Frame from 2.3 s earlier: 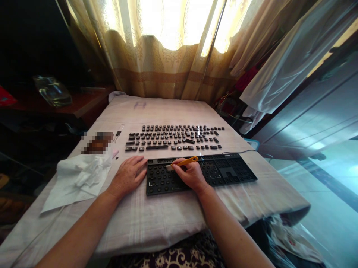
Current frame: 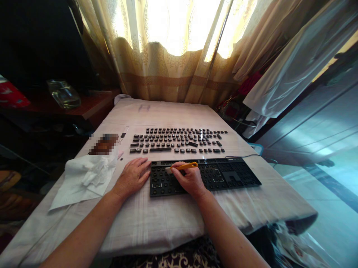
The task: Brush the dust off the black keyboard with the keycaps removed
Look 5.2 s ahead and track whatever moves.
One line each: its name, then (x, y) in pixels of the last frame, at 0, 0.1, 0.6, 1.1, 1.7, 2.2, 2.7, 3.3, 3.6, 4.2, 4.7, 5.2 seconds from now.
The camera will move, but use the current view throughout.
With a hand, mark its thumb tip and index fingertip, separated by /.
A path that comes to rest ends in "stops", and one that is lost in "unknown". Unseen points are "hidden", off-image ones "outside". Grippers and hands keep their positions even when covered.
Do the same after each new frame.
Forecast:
small yellow-handled brush: (182, 167) (182, 167) (181, 168) (181, 168) (182, 167) (183, 166) (180, 168) (179, 165) (177, 166) stops
right hand: (173, 168)/(170, 169) (172, 169)/(170, 169) (172, 169)/(169, 171) (171, 170)/(169, 170) (172, 169)/(170, 169) (173, 168)/(171, 169) (170, 170)/(169, 172) (170, 166)/(168, 167) (168, 168)/(166, 169) stops

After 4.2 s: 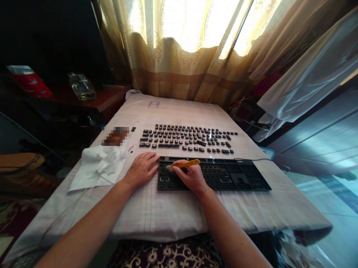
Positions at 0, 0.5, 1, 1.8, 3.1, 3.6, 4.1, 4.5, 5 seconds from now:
left hand: (156, 166)/(160, 158) (156, 166)/(160, 158) (156, 165)/(158, 158) (156, 165)/(159, 158) (127, 156)/(124, 145) (153, 163)/(156, 156) (153, 163)/(158, 159) (144, 160)/(149, 155) (144, 160)/(149, 155)

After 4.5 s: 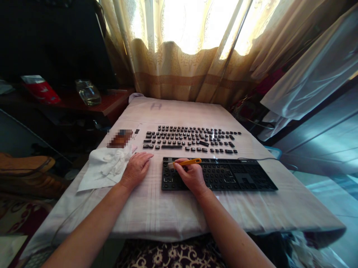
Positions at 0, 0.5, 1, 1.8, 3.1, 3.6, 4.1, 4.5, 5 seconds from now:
small yellow-handled brush: (185, 163) (181, 166) (182, 164) (183, 165) (181, 168) (184, 166) (180, 170) (185, 165) (182, 168)
right hand: (176, 164)/(173, 164) (172, 167)/(169, 167) (172, 166)/(170, 165) (175, 167)/(172, 168) (173, 170)/(170, 172) (175, 167)/(172, 169) (171, 172)/(169, 173) (175, 167)/(173, 168) (172, 170)/(171, 171)

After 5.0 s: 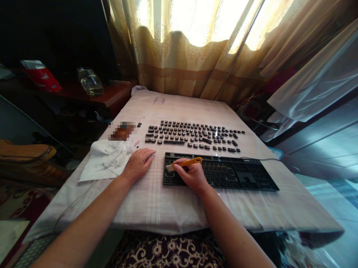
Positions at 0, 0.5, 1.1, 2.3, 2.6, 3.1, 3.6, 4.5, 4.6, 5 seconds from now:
small yellow-handled brush: (184, 164) (198, 166) (196, 167) (194, 170) (193, 170) (193, 170) (196, 167) (195, 166) (196, 165) (193, 167)
right hand: (174, 165)/(173, 167) (190, 164)/(188, 164) (190, 166)/(188, 166) (187, 169)/(185, 171) (186, 169)/(185, 171) (187, 168)/(185, 171) (189, 166)/(188, 168) (188, 165)/(188, 168) (188, 164)/(188, 168) (185, 166)/(185, 171)

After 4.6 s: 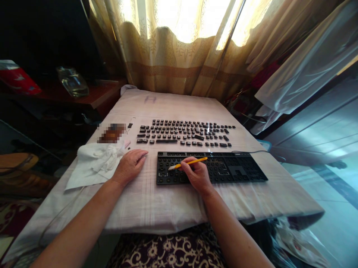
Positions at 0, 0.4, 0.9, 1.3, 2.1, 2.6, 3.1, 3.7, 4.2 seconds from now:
right hand: (180, 162)/(181, 166) (177, 164)/(178, 169) (179, 163)/(179, 167) (179, 163)/(179, 167) (188, 161)/(187, 165) (186, 164)/(184, 165) stops

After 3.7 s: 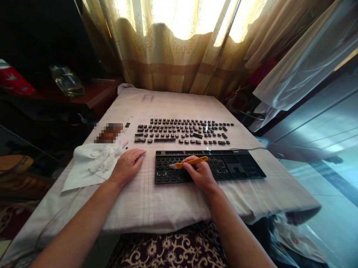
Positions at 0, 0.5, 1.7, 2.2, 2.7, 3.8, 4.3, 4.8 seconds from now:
small yellow-handled brush: (189, 162) (189, 163) (189, 163) (199, 160) (195, 162) stops
right hand: (183, 163)/(182, 164) (183, 163)/(182, 165) (183, 162)/(182, 164) (193, 159)/(192, 162) (189, 162)/(187, 164) stops

